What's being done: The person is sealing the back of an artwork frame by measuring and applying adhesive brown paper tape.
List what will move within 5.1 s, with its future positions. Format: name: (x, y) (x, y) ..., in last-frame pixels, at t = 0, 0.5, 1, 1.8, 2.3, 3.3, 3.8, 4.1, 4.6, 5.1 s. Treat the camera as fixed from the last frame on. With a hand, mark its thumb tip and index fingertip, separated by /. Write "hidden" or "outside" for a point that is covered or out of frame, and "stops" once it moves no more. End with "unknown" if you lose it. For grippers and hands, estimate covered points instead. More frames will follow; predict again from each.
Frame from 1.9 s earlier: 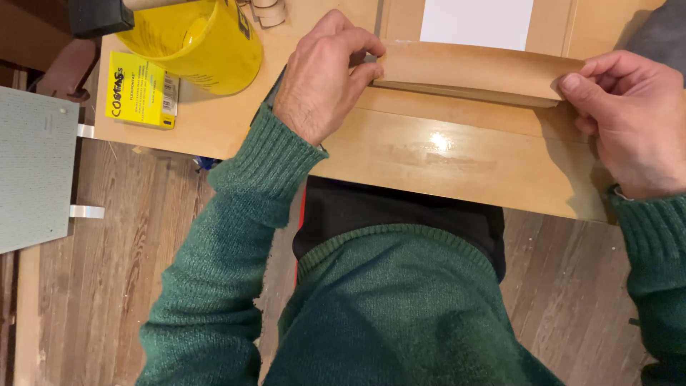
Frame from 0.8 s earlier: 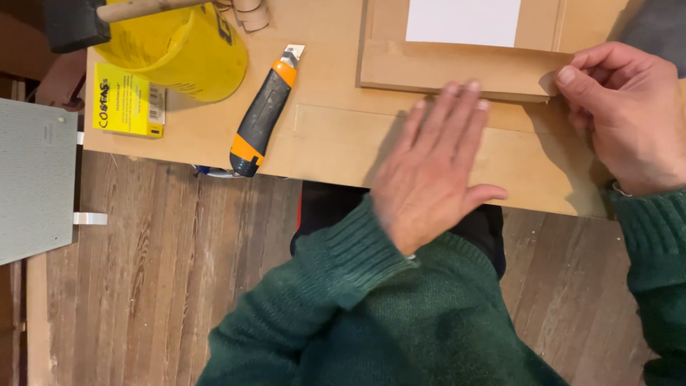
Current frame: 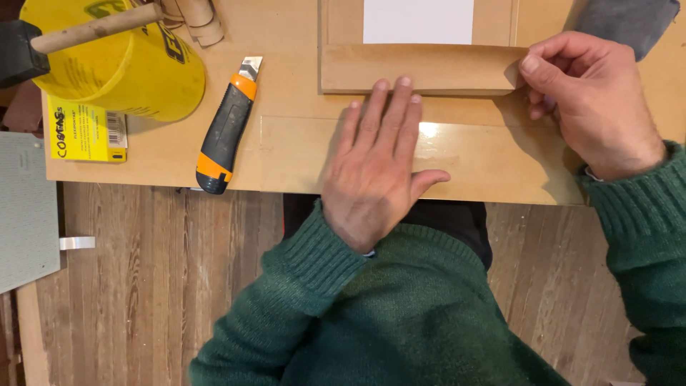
brown paper tape strip: (419, 68) (410, 68) (398, 76) (385, 72) stops
left hand: (449, 177)/(411, 94) (472, 174)/(442, 99) (476, 177)/(451, 103) (480, 181)/(460, 109) (484, 182)/(458, 110) stops
right hand: (530, 63)/(524, 65) (539, 64)/(534, 69) (499, 67)/(498, 50) (480, 57)/(477, 61) (479, 56)/(478, 62) (480, 56)/(479, 62) (480, 58)/(484, 59) (483, 53)/(502, 63) (486, 46)/(501, 60) (476, 54)/(499, 64)

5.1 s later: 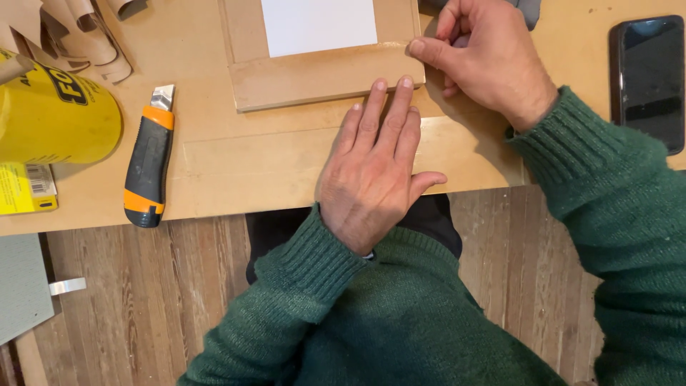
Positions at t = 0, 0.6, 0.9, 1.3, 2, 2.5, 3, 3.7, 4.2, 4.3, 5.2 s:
gray cloth: (527, 12) (527, 12) (527, 12) (527, 12) (527, 12) outside (374, 274) (318, 263) (320, 252) stops
left hand: (445, 177)/(407, 107) (450, 200)/(419, 135) (397, 308)/(360, 293) (327, 252)/(313, 256) (322, 229)/(319, 235) (323, 224)/(317, 233) (343, 344)/(330, 328) (314, 240)/(300, 237) (314, 223)/(298, 213) (315, 221)/(297, 207) (320, 219)/(296, 214)
right hand: (415, 42)/(440, 49) (430, 77)/(466, 44) (414, 90)/(448, 42) (294, 119)/(315, 70) (242, 59)/(255, 45) (502, 18)/outside (393, 295)/(385, 273) (459, 245)/(463, 218) (317, 145)/(330, 128) (278, 141)/(292, 126) (436, 102)/(450, 89)

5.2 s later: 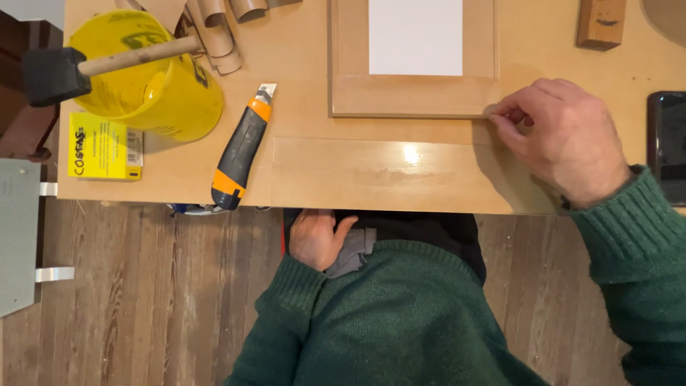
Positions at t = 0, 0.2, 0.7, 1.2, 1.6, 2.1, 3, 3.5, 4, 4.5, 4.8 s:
left hand: (355, 221)/(332, 214) (354, 221)/(332, 215) (352, 219)/(332, 210) (353, 222)/(331, 213) (340, 180)/(329, 177) (331, 101)/(313, 100) (332, 85)/(308, 95) (328, 81)/(305, 92) (332, 80)/(309, 91) (362, 124)/(350, 124) (427, 139)/(422, 133)
right hand: (496, 121)/(509, 112) (493, 118)/(505, 110) (344, 111)/(357, 108) (476, 119)/(485, 110) (601, 149)/(604, 147) (613, 177)/(597, 159) (623, 175)/(581, 160) (622, 176)/(580, 160) (619, 172)/(580, 161) (616, 163)/(582, 160) (583, 154)/(578, 159)

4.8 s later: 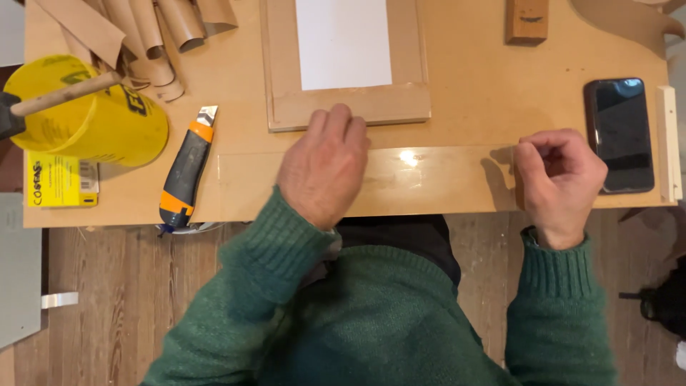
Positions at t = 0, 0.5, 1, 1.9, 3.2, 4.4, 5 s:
gray cloth: (325, 259) hidden hidden hidden (331, 304) (407, 126) (341, 110)
left hand: (359, 141)/(353, 136) (361, 151)/(366, 128) (358, 149)/(362, 126) (364, 153)/(363, 136) (329, 315)/(321, 282) unknown
right hand: (526, 142)/(526, 147) (429, 103)/(450, 97) (431, 94)/(444, 82) (433, 72)/(453, 57) (339, 340)/(337, 268) (400, 115)/(402, 97) (334, 112)/(336, 90)

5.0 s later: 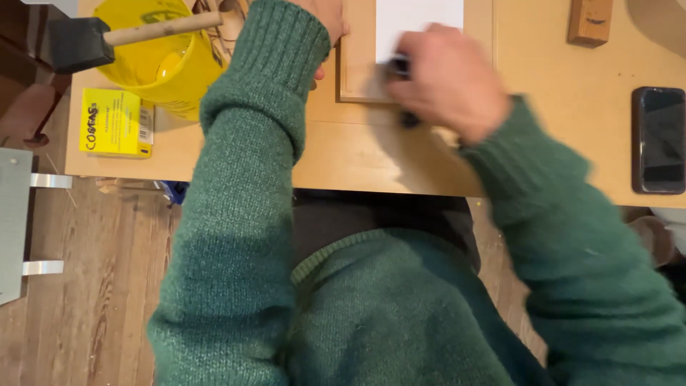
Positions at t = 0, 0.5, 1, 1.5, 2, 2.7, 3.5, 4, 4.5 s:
brown paper tape strip: (364, 83) (364, 83) (364, 83) (364, 83) (364, 83) (364, 83) (364, 83) (364, 83) (422, 105)
gray cloth: (403, 86) (374, 91) (494, 99) (425, 117) (336, 113) (559, 114) (582, 79) (610, 66) (610, 66)
left hand: outside/(333, 14) (342, 14)/(325, 37) (345, 41)/(329, 61) (341, 36)/(326, 60) (339, 42)/(325, 67) (339, 80)/(325, 95) (339, 60)/(323, 56) outside outside
right hand: (400, 84)/(404, 64) (379, 88)/(384, 68) (496, 87)/(504, 75) (418, 116)/(418, 98) (337, 132)/(333, 98) (557, 104)/(567, 89) (562, 96)/(613, 46) (547, 15)/(528, 15) outside

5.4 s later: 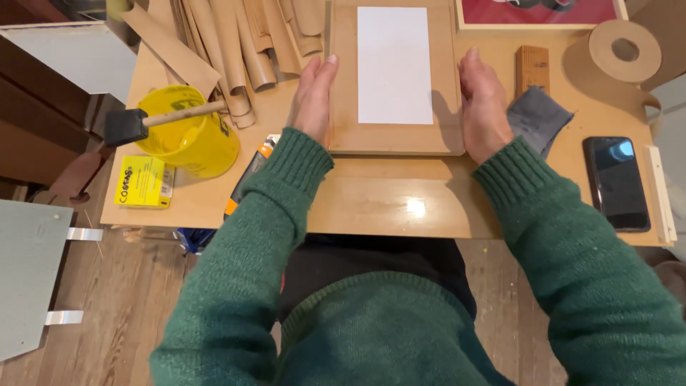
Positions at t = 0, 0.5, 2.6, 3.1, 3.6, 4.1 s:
brown paper tape strip: (396, 138) (391, 122) (389, 101) (388, 100) (380, 43) (381, 23)
picture frame with brown backing and white label: (394, 65) (387, 57) (385, 33) (386, 31) (381, 2) outside
left hand: (328, 59)/(320, 56) (355, 53)/(325, 39) (439, 178)/(410, 123) (427, 162)/(397, 110) (419, 87)/(389, 43) (466, 56)/(443, 8)
right hand: (478, 52)/(454, 61) (446, 42)/(446, 47) unknown

